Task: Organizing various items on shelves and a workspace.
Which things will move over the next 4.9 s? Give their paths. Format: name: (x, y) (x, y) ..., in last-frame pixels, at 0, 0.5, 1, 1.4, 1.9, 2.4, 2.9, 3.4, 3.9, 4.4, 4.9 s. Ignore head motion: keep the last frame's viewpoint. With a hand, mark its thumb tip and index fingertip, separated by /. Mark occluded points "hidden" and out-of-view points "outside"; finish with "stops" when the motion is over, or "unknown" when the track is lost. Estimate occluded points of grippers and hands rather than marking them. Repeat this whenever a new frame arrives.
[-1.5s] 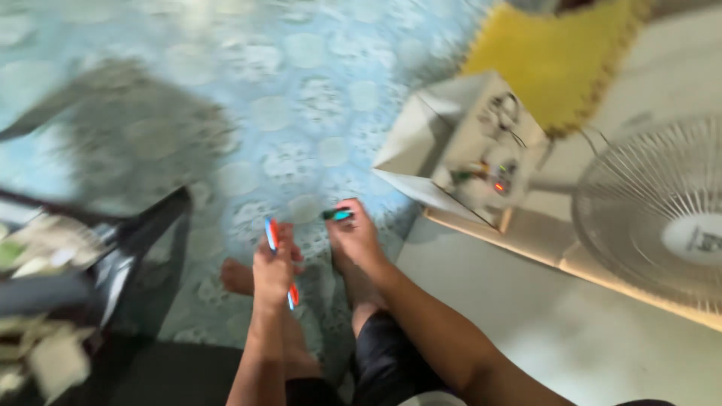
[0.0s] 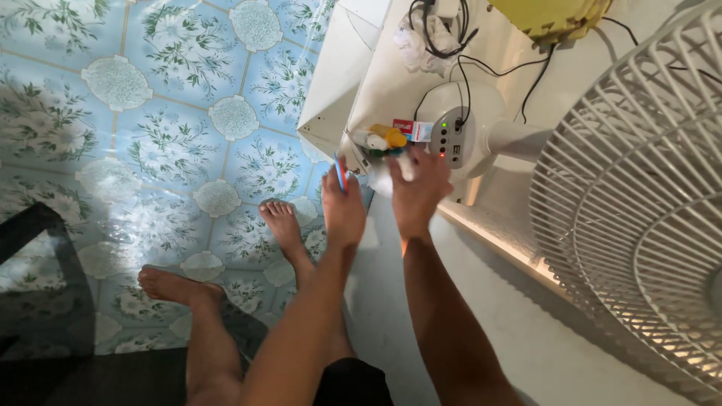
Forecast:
orange and blue combs: (341, 176) (352, 137) (346, 137) (143, 249) outside outside outside outside outside outside hidden
left hand: (352, 181)/(347, 165) (360, 146)/(356, 133) (353, 146)/(348, 126) (149, 234)/(175, 234) outside outside outside outside outside outside unknown
right hand: (390, 166)/(410, 152) (383, 176)/(407, 152) (385, 189)/(417, 165) (216, 282)/(221, 273) outside outside outside outside outside outside unknown

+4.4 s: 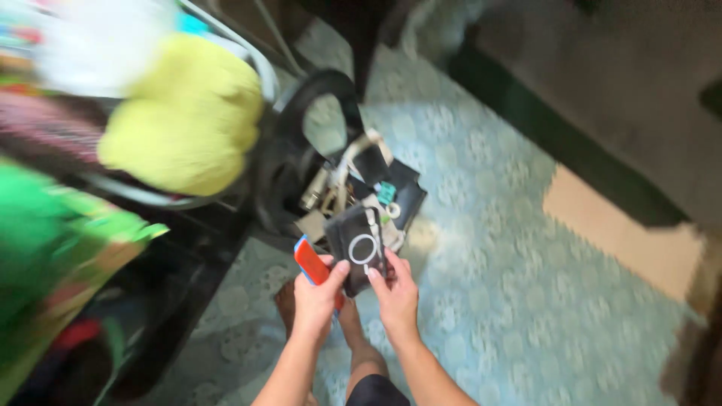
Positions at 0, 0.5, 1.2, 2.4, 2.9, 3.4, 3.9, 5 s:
orange and blue combs: (315, 266) outside outside hidden hidden outside outside hidden
black wallet phone case: (350, 246) outside outside hidden hidden outside outside hidden
clear phone case with white ring: (363, 246) outside outside outside outside outside outside hidden
left hand: (342, 265)/(333, 262) outside unknown
right hand: (373, 272)/(383, 249) outside outside unknown

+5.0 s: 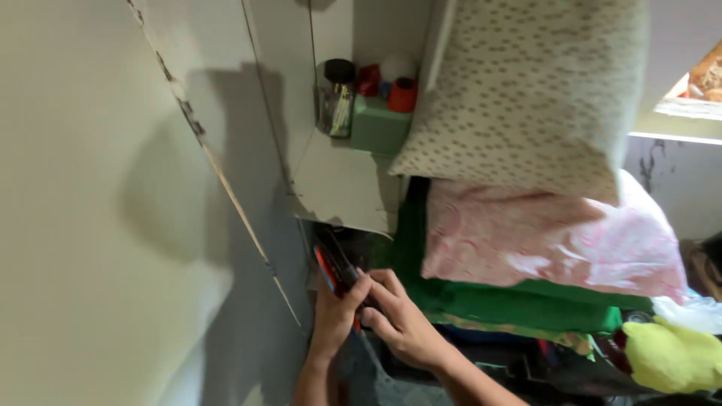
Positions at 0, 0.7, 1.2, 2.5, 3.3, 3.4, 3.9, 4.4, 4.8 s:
orange and blue combs: (331, 274) (305, 198) (279, 194) (338, 177) (376, 174) (385, 186) (402, 188) hidden hidden
black wallet phone case: (343, 268) (335, 183) (311, 119) (314, 116) (314, 116) (314, 116) (314, 116) hidden hidden
left hand: (366, 280)/(352, 260) (327, 200)/(326, 203) (296, 191)/(297, 189) (332, 170)/(332, 168) (354, 156)/(355, 157) (369, 165)/(374, 167) (391, 166)/(394, 161) (451, 216)/(451, 211) outside
right hand: (368, 312)/(360, 277) (358, 210)/(352, 206) (308, 145)/(318, 142) (358, 199)/(356, 187) (372, 222)/(377, 201) (374, 224)/(378, 205) (383, 234)/(389, 217) (449, 276)/(449, 257) outside

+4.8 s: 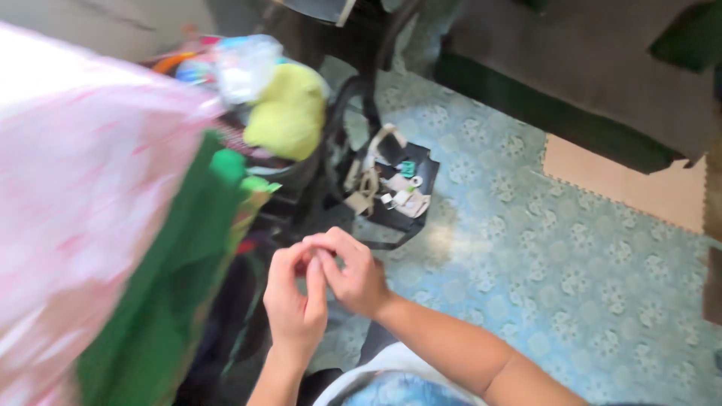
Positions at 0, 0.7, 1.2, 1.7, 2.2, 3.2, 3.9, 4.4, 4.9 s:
bunch of white candles: (369, 180) (380, 163) (377, 167) (385, 167) (414, 168) (420, 202) (421, 200) (409, 182) (385, 190)
left hand: (316, 260)/(308, 243) (382, 187)/(366, 177) (378, 192)/(368, 186) (386, 189)/(377, 184) (407, 192)/(402, 190) (402, 206)/(400, 212) (414, 204)/(420, 213) (408, 184)/(414, 191) (383, 197)/(381, 195)
right hand: (319, 255)/(309, 244) (404, 197)/(403, 192) (405, 203)/(403, 197) (387, 193)/(385, 192) (413, 180)/(404, 182) (416, 212)/(410, 213) (416, 213)/(409, 214) (404, 206)/(397, 209) (418, 188)/(415, 174)

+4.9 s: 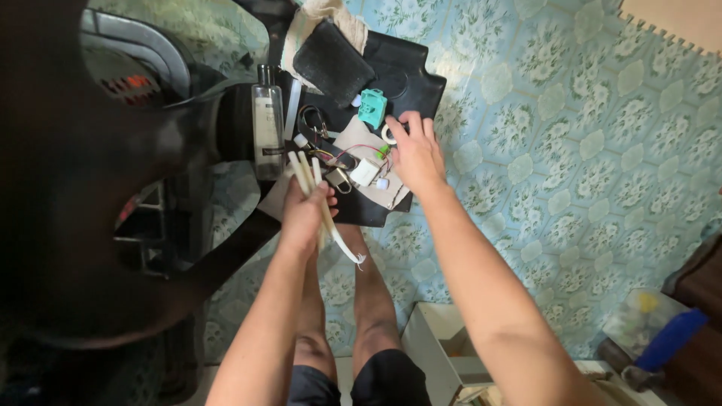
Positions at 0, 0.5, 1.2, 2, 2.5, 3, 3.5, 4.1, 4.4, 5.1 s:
bunch of white candles: (319, 205) (383, 247) outside (398, 373) (421, 332) (286, 236) (263, 201) (271, 162) (261, 168) hidden
small roll of white tape: (390, 133) (439, 243) outside hidden hidden hidden hidden hidden hidden hidden
teal plastic piece: (372, 107) (372, 107) (372, 107) (372, 107) (372, 107) (372, 107) (372, 107) (370, 128) (393, 156) (392, 161)
translucent glue stick: (292, 108) (292, 108) (292, 108) (292, 108) (292, 108) (292, 108) (298, 113) (390, 127) (418, 133) (384, 215)
left hand: (324, 185)/(319, 177) (422, 234)/(414, 242) outside (421, 373)/(423, 377) (457, 343)/(449, 337) (278, 225)/(280, 226) (278, 203)/(260, 192) (297, 171)/(262, 163) (279, 173)/(258, 163) (367, 202)/(350, 192)
right hand: (396, 152)/(389, 121) (433, 257)/(446, 230) outside outside (432, 379)/(446, 351) (327, 299)/(320, 257) (296, 125)/(309, 122) (380, 134)/(392, 126) (407, 144)/(417, 125) (381, 214)/(385, 198)

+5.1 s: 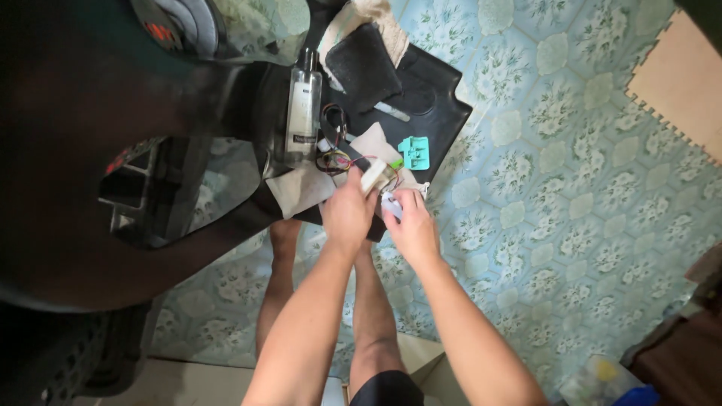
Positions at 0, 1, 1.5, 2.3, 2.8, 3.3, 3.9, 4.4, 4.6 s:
teal plastic piece: (414, 152) (414, 152) (414, 152) (411, 146) (397, 147) (397, 147) hidden hidden hidden
translucent glue stick: (391, 208) (433, 230) (406, 206) (378, 202) (378, 202) (378, 202) hidden hidden hidden
white charger plug: (373, 176) (371, 177) (356, 201) (327, 179) (321, 198) (327, 255) outside outside outside
small lime green piece: (396, 164) (396, 164) (396, 164) (403, 167) (409, 170) (404, 203) outside outside hidden
small white cap: (387, 196) (411, 210) hidden hidden hidden hidden hidden hidden hidden
left hand: (376, 192)/(360, 179) (372, 199)/(363, 177) (371, 212)/(350, 198) (347, 176)/(325, 176) (332, 193)/(320, 188) (310, 243)/(326, 242) unknown
right hand: (388, 207)/(395, 191) (423, 216)/(424, 204) (414, 187)/(410, 187) (394, 171)/(394, 161) (397, 171)/(409, 160) (406, 210)/(409, 200) outside unknown

